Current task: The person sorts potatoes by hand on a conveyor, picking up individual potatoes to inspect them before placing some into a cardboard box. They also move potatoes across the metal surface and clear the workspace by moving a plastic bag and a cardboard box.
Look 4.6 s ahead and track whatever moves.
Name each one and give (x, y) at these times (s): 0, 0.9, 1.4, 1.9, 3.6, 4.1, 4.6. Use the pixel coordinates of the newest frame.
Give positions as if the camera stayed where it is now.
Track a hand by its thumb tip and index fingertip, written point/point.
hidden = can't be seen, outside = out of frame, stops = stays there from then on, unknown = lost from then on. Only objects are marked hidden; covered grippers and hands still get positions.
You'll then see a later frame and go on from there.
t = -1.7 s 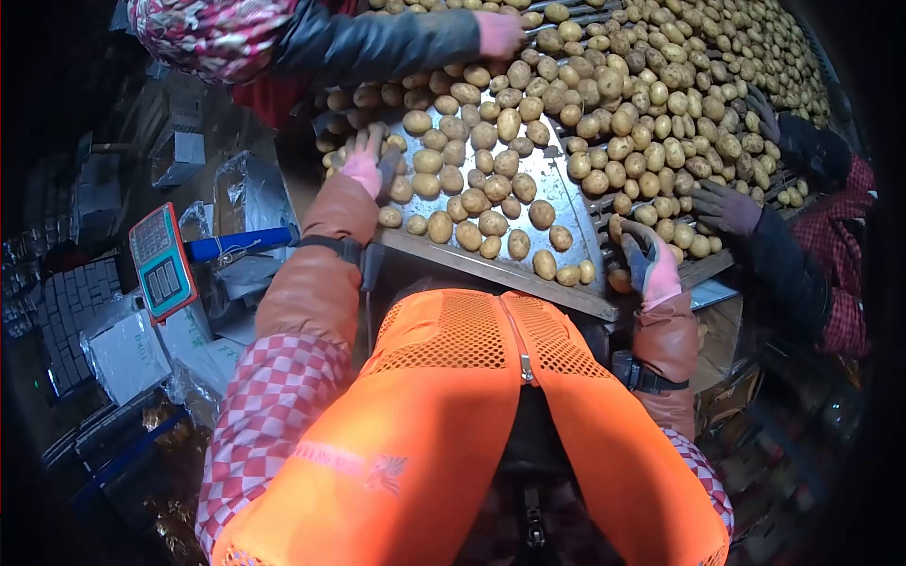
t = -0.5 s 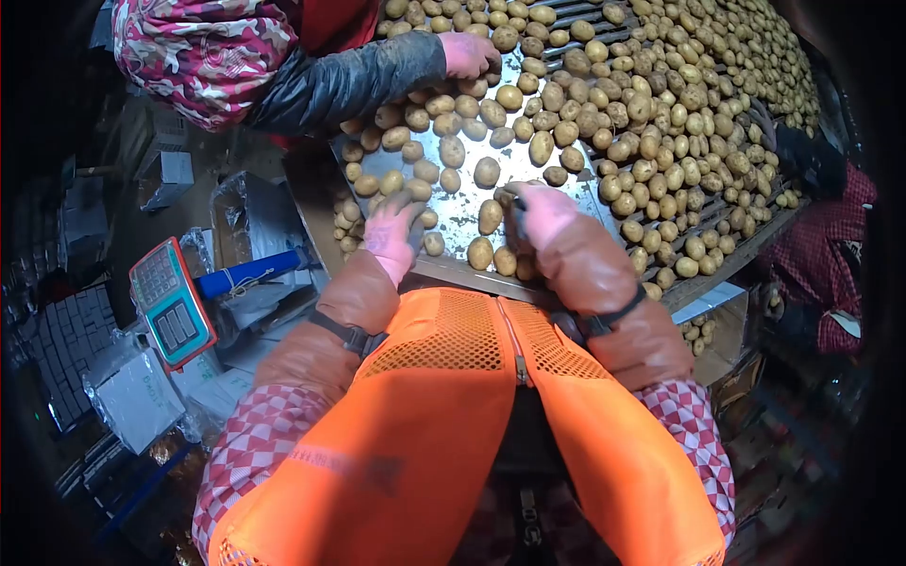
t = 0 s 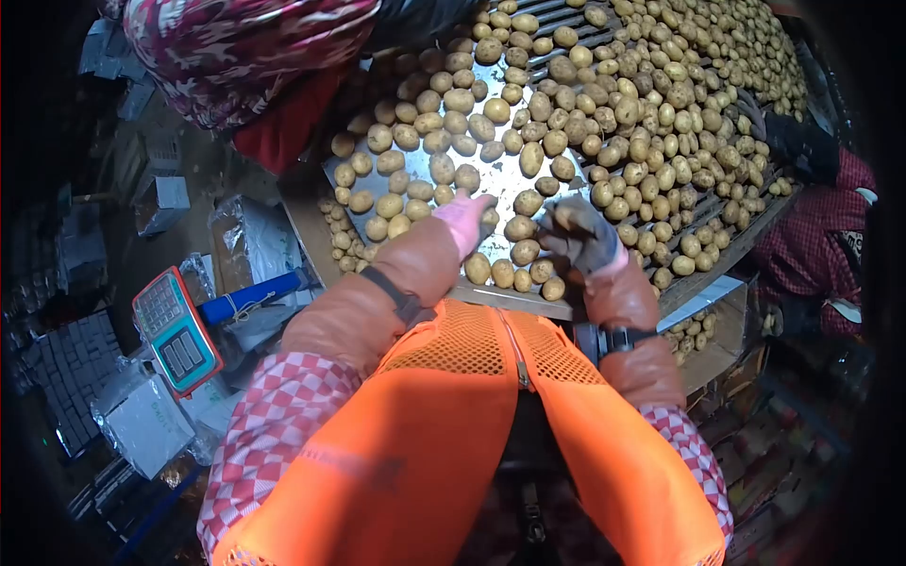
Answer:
small yellow potato: (488, 219) (658, 353) hidden hidden hidden hidden hidden
long yellow potato: hidden hidden hidden hidden (627, 201) (695, 337) hidden
left hand: (487, 228)/(490, 202) (478, 162)/(458, 121) (500, 252)/(501, 210) (482, 245)/(489, 209) (500, 228)/(504, 196) (489, 188)/(472, 154) (508, 224)/(512, 183)
right hand: (558, 225)/(548, 214) (686, 344)/(679, 324) (608, 294)/(613, 272) (649, 196)/(646, 164) (636, 211)/(636, 192) (703, 347)/(686, 334) (655, 439)/(647, 425)

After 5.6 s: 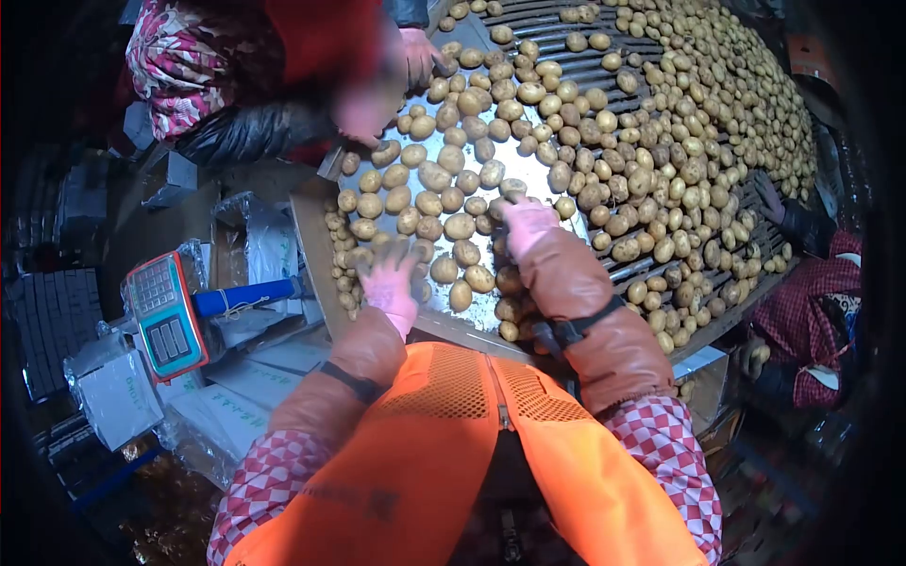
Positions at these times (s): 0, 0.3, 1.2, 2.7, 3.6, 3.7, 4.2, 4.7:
oval yellow potato: (512, 190) (513, 198) (539, 267) hidden hidden hidden hidden hidden
left hand: (420, 275)/(423, 249) (469, 236)/(472, 221) (454, 182)/(432, 166) (445, 297)/(443, 270) (457, 238)/(456, 220) (501, 251)/(501, 230) (406, 248)/(409, 224) (392, 206)/(399, 203)
right hand: (516, 232)/(498, 205) (516, 206)/(510, 192) (547, 279)/(530, 255) (542, 330)/(547, 319) (536, 272)/(519, 264) (552, 259)/(521, 254) (569, 266)/(571, 233) (550, 293)/(546, 260)

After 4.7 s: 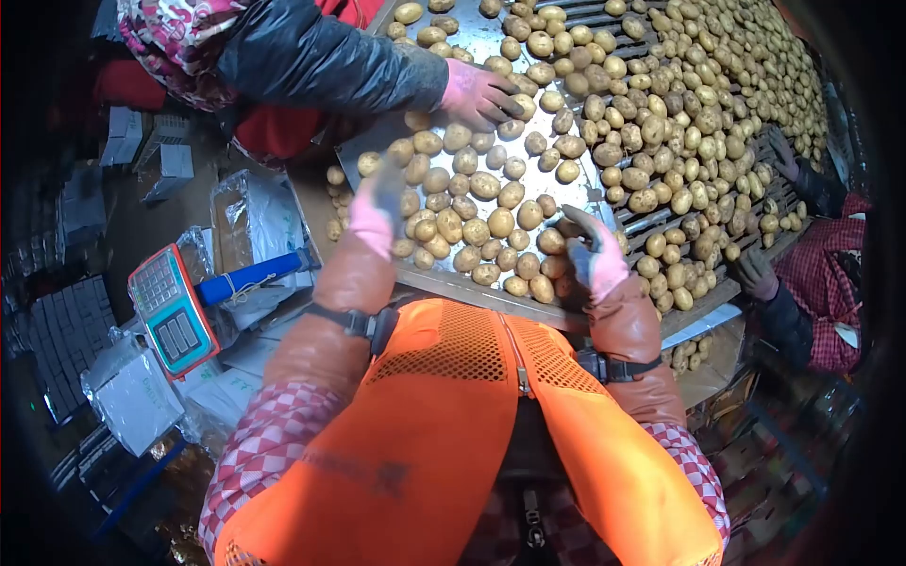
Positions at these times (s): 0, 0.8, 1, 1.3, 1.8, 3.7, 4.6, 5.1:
small yellow potato: hidden hidden hidden (584, 155) (656, 354) hidden hidden hidden
brownish potato: hidden hidden hidden hidden hidden (539, 214) (638, 299) hidden
left hand: (395, 166)/(402, 162) (448, 139)/(444, 128) (485, 109)/(476, 106) (574, 191)/(569, 170) (495, 227)/(489, 194) (419, 190)/(414, 177) (537, 167)/(532, 145) (546, 234)/(537, 192)
right hand: (569, 247)/(563, 212) (533, 261)/(525, 258) (557, 279)/(546, 260) (602, 265)/(604, 230) (683, 337)/(674, 319) (547, 220)/(542, 199) (656, 304)/(643, 277) (679, 313)/(675, 296)

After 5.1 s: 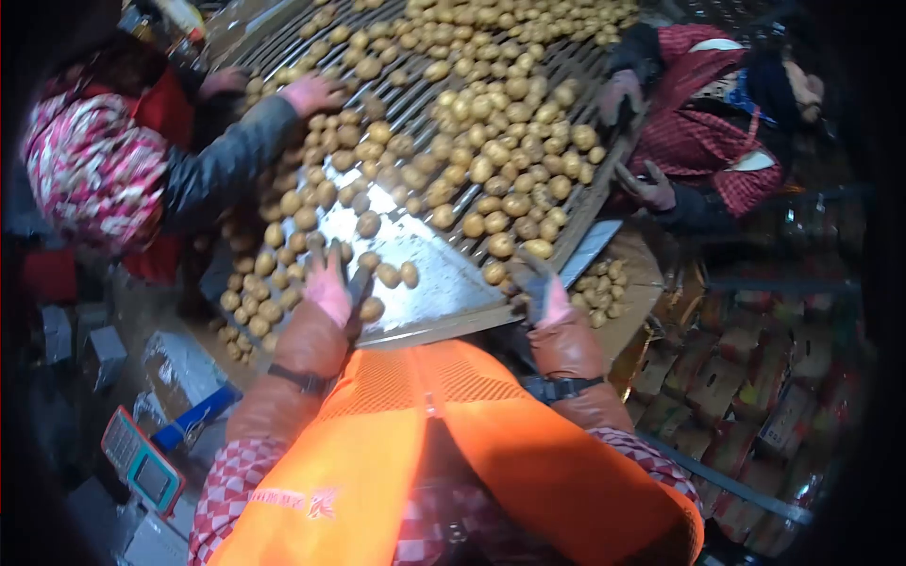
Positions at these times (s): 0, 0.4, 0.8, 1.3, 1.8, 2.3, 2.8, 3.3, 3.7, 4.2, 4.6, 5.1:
brownish potato: hidden hidden hidden (510, 227) (573, 295) hidden hidden hidden hidden hidden hidden hidden
left hand: (357, 275)/(334, 245) (347, 290)/(333, 257) (310, 308)/(291, 289) (308, 306)/(295, 293) (309, 306)/(297, 292) (323, 327)/(301, 290) (373, 343)/(373, 309) (337, 334)/(332, 307) stops
right hand: (525, 266)/(518, 253) (483, 251)/(477, 240) (432, 201)/(433, 184) (520, 218)/(509, 216) (586, 277)/(579, 270) (532, 311)/(507, 312) (467, 363)/(460, 344) (416, 535)/(370, 523) (400, 549)/(354, 519) unknown

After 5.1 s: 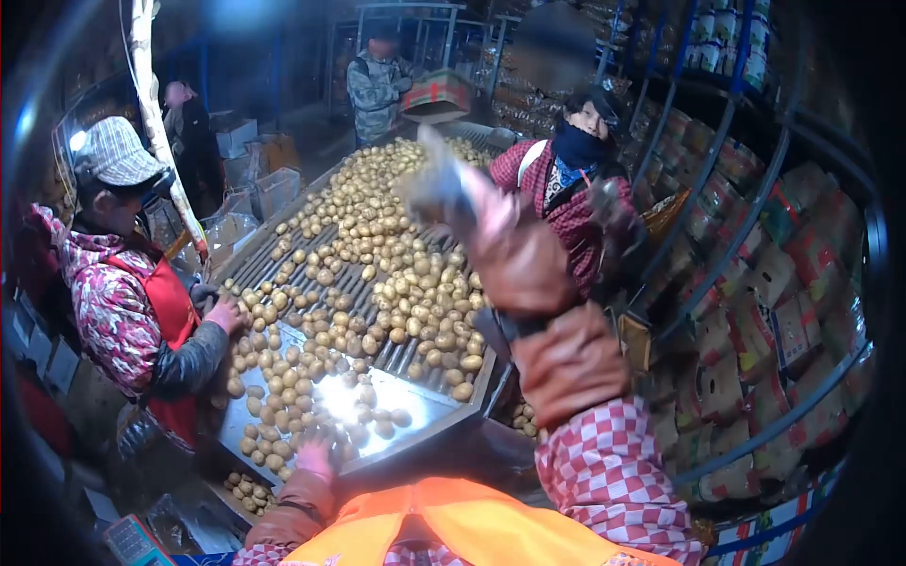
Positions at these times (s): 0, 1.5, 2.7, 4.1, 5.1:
left hand: (339, 450)/(335, 435) (344, 450)/(335, 434) (354, 445)/(346, 427) (343, 433)/(341, 426) (342, 432)/(335, 420)
right hand: (423, 160)/(410, 164) (464, 374)/(456, 371) (535, 407)/(523, 403) (470, 191)/(471, 176) (561, 208)/(528, 135)

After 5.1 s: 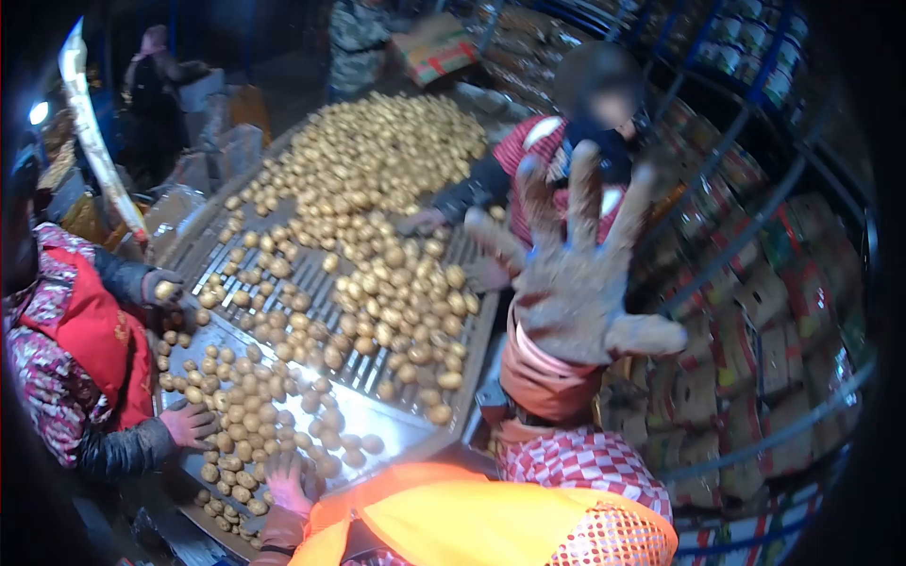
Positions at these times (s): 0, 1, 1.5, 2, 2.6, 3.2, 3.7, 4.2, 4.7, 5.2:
oval yellow potato: hidden hidden hidden hidden hidden (244, 401) (502, 414) hidden hidden hidden
left hand: (311, 475)/(301, 463) (285, 458)/(266, 437) (264, 449)/(251, 437) (275, 470)/(256, 451) (211, 434)/(201, 415) (257, 400)/(250, 388) (266, 446)/(248, 417) (289, 448)/(262, 424) (294, 472)/(269, 447) (285, 472)/(267, 453)
right hand: (668, 338)/(628, 171) (347, 408)/(351, 384) (343, 433)/(337, 415) (363, 438)/(361, 434) (321, 471)/(307, 459) (311, 429)/(303, 421) (509, 397)/(498, 396) (440, 393)/(438, 383) (394, 333)/(441, 273) (404, 326)/(438, 271)

